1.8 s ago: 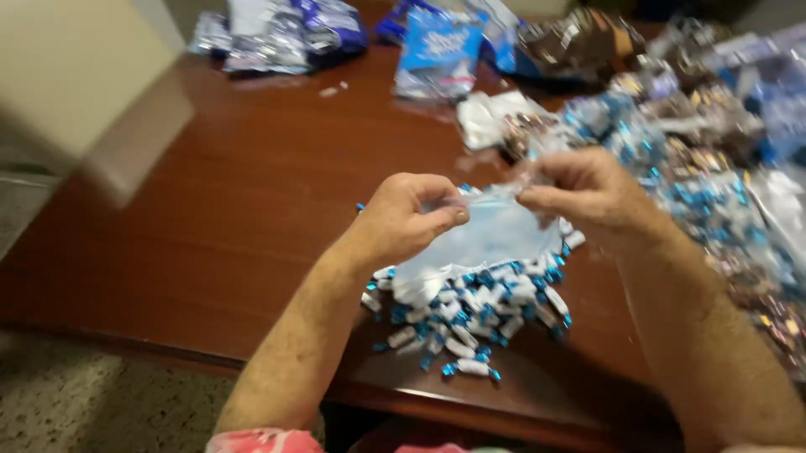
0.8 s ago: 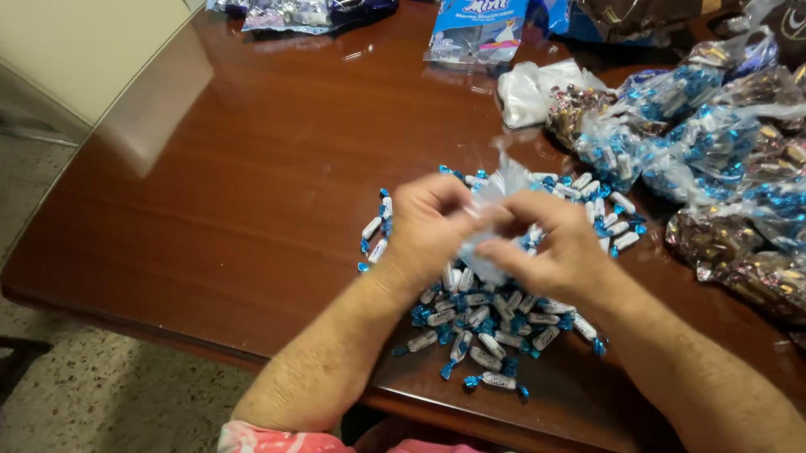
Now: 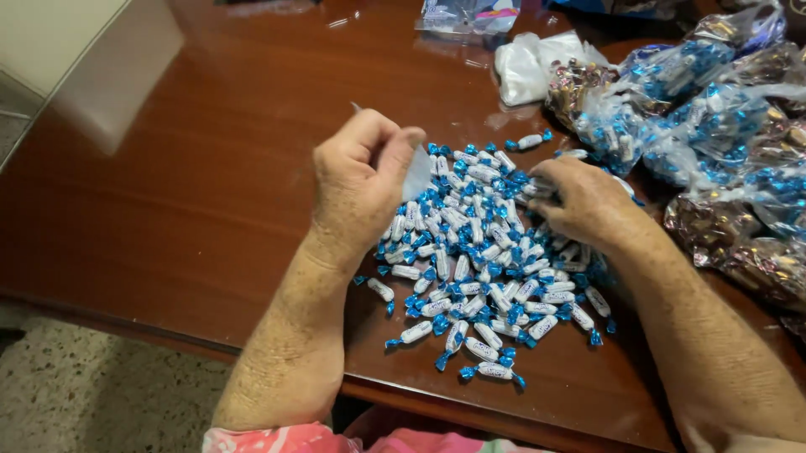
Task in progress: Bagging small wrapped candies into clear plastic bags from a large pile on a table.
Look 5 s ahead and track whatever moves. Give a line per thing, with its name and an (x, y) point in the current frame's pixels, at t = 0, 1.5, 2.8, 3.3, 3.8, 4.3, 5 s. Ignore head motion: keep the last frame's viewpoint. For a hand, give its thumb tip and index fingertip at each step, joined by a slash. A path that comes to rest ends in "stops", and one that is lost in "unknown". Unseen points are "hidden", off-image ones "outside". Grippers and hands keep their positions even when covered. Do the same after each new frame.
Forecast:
clear plastic bag: (413, 174) (396, 162) (315, 158) (329, 135) (340, 139) (369, 155) (355, 169)
handful of blue-and-white wrapped candies: (535, 191) (484, 166) hidden hidden hidden hidden hidden
handful of blue-and-white wrapped candies: hidden hidden hidden (513, 140) (507, 120) (482, 117) (388, 99)
left hand: (415, 127)/(408, 150) (456, 158)/(470, 166) (254, 99)/(279, 107) (282, 88)/(301, 99) (299, 95)/(315, 103) (345, 107)/(349, 130) (322, 101)/(339, 120)
right hand: (533, 208)/(532, 175) (464, 156)/(472, 160) (486, 121)/(491, 121) (514, 157)/(502, 128) (513, 147)/(501, 127) (470, 127)/(466, 127) (380, 125)/(401, 126)

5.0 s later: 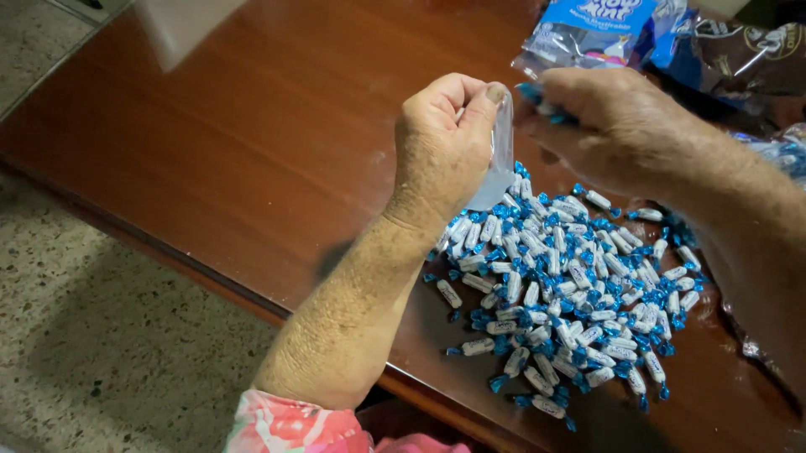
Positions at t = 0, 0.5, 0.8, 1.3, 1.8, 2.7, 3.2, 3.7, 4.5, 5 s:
clear plastic bag: (499, 164) (480, 135) (481, 138) (501, 166) (475, 200) (461, 126) (464, 120) (468, 123) (470, 132) (479, 136)
handful of blue-and-white wrapped candies: hidden hidden (498, 187) (595, 148) (497, 152) hidden hidden hidden hidden hidden
handful of blue-and-white wrapped candies: hidden hidden hidden hidden hidden (518, 168) (488, 167) (543, 143) (527, 214) (578, 42)
left hand: (498, 87)/(499, 111) (468, 54)/(472, 66) (474, 61)/(480, 55) (518, 106)/(506, 131) (491, 86)/(488, 120) (435, 52)/(439, 84) (441, 51)/(444, 83) (451, 58)/(449, 95) (458, 64)/(450, 104) (463, 71)/(458, 108)
right hand: (526, 127)/(547, 135) (479, 191)/(477, 177) (510, 204)/(509, 182) (575, 164)/(556, 162) (488, 179)/(490, 168) (511, 183)/(531, 167) (474, 166)/(487, 155) (557, 110)/(555, 134) (520, 229)/(524, 197) outside

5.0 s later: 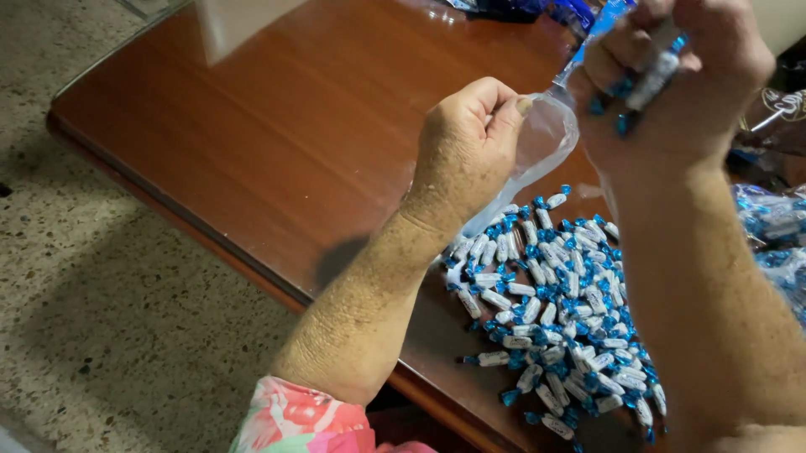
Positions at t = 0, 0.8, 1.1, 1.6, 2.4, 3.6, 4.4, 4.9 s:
clear plastic bag: (531, 157) (477, 144) (487, 141) (487, 147) (505, 139) (499, 146) (488, 143) (498, 143)
handful of blue-and-white wrapped candies: hidden hidden hidden hidden (546, 209) (536, 122) hidden hidden
left hand: (526, 97)/(515, 129) (460, 60)/(467, 86) (472, 60)/(475, 87) (474, 61)/(482, 84) (490, 68)/(490, 95) (484, 77)/(478, 105) (472, 66)/(475, 93) (486, 70)/(485, 97)
right hand: (680, 7)/(653, 38) (467, 264)/(468, 242) (449, 289)/(449, 281) (599, 164)/(551, 141) (553, 218)/(560, 209) (584, 119)/(585, 99) (549, 131)/(563, 140) (524, 231)/(529, 233)

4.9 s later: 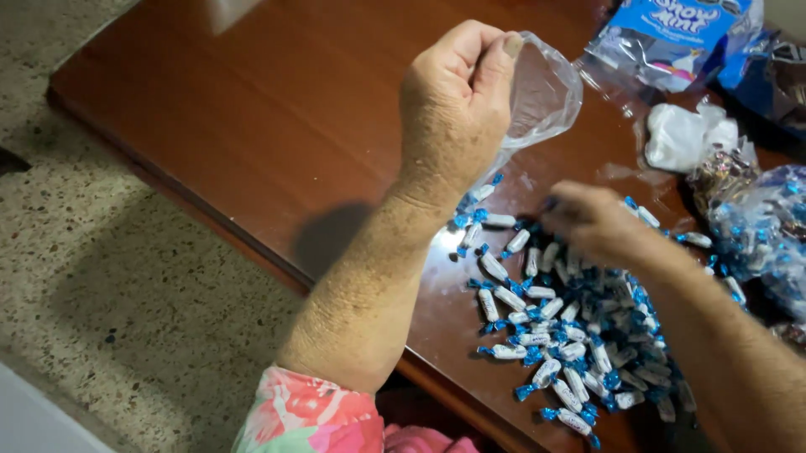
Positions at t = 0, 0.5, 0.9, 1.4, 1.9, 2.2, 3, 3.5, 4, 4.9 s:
clear plastic bag: (523, 126) (528, 129) (533, 127) (525, 134) (510, 126) (506, 141) (510, 124) (526, 117) (527, 137) (506, 116)
handful of blue-and-white wrapped candies: (550, 205) (504, 199) (585, 165) (546, 110) (542, 48) hidden hidden hidden hidden hidden
handful of blue-and-white wrapped candies: hidden hidden hidden hidden hidden hidden (470, 225) (496, 254) (568, 91) (537, 76)
left hand: (513, 38)/(510, 71) (523, 41)/(515, 71) (529, 48)/(520, 79) (520, 49)/(516, 80) (496, 40)/(498, 72) (499, 41)/(501, 71) (497, 31)/(496, 64) (512, 41)/(511, 65) (522, 57)/(520, 87) (481, 42)/(490, 70)
right hand: (544, 217)/(549, 220) (501, 214)/(502, 184) (591, 194)/(573, 180) (563, 139)/(596, 134) (531, 88)/(529, 78) (521, 119)/(507, 97) (460, 231)/(488, 228) (498, 265)/(517, 266) (553, 122)/(557, 84) (593, 80)/(595, 95)

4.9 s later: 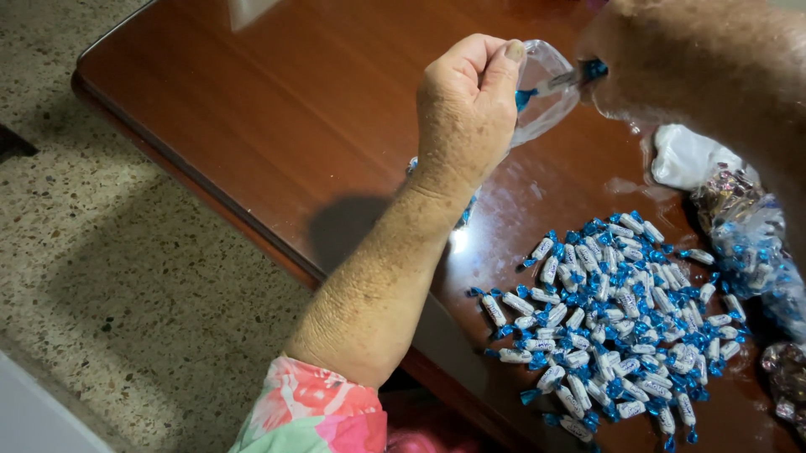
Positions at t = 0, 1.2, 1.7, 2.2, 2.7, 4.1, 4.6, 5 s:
clear plastic bag: (534, 116) (535, 102) (558, 118) (556, 142) (561, 143) (583, 154) (577, 151) (569, 153)
handful of blue-and-white wrapped candies: hidden hidden (607, 240) (659, 230) (654, 228) (696, 213) (701, 211) (612, 110)
left hand: (516, 44)/(521, 72) (522, 44)/(519, 75) (559, 56)/(557, 75) (568, 80)/(578, 89) (575, 84)/(578, 98) (595, 105)/(592, 116) (590, 105)/(587, 118) (580, 90)/(586, 104)
right hand: (615, 87)/(616, 102) (557, 86)/(560, 92) (600, 258)/(619, 243) (677, 221)/(667, 208) (669, 226)/(668, 212) (695, 222)/(681, 210) (705, 217)/(699, 212) (609, 131)/(596, 119)

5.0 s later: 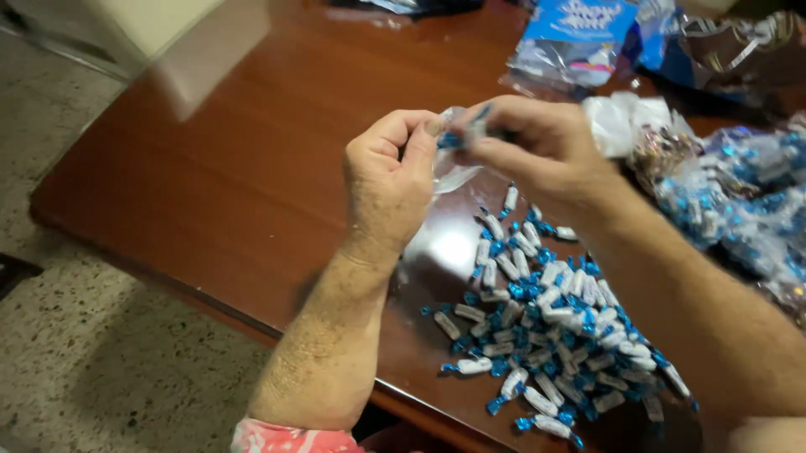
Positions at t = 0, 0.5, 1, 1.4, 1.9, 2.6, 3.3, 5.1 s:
clear plastic bag: (445, 176) (418, 188) (424, 171) (430, 170) (433, 173) (434, 173) (414, 195) (796, 161)
handful of blue-and-white wrapped candies: hidden hidden (563, 199) (611, 169) (588, 191) (506, 185) (435, 138) hidden
left hand: (432, 121)/(446, 130) (397, 106)/(413, 118) (403, 108)/(414, 120) (409, 108)/(420, 123) (409, 111)/(425, 125) (410, 114)/(423, 126) (406, 110)/(420, 122) (512, 174)/(504, 123)
right hand: (465, 152)/(455, 142) (423, 159)/(419, 160) (573, 207)/(578, 199) (606, 168)/(595, 166) (577, 159)/(568, 173) (498, 201)/(512, 198) (427, 163)/(427, 152) (750, 80)/(803, 108)

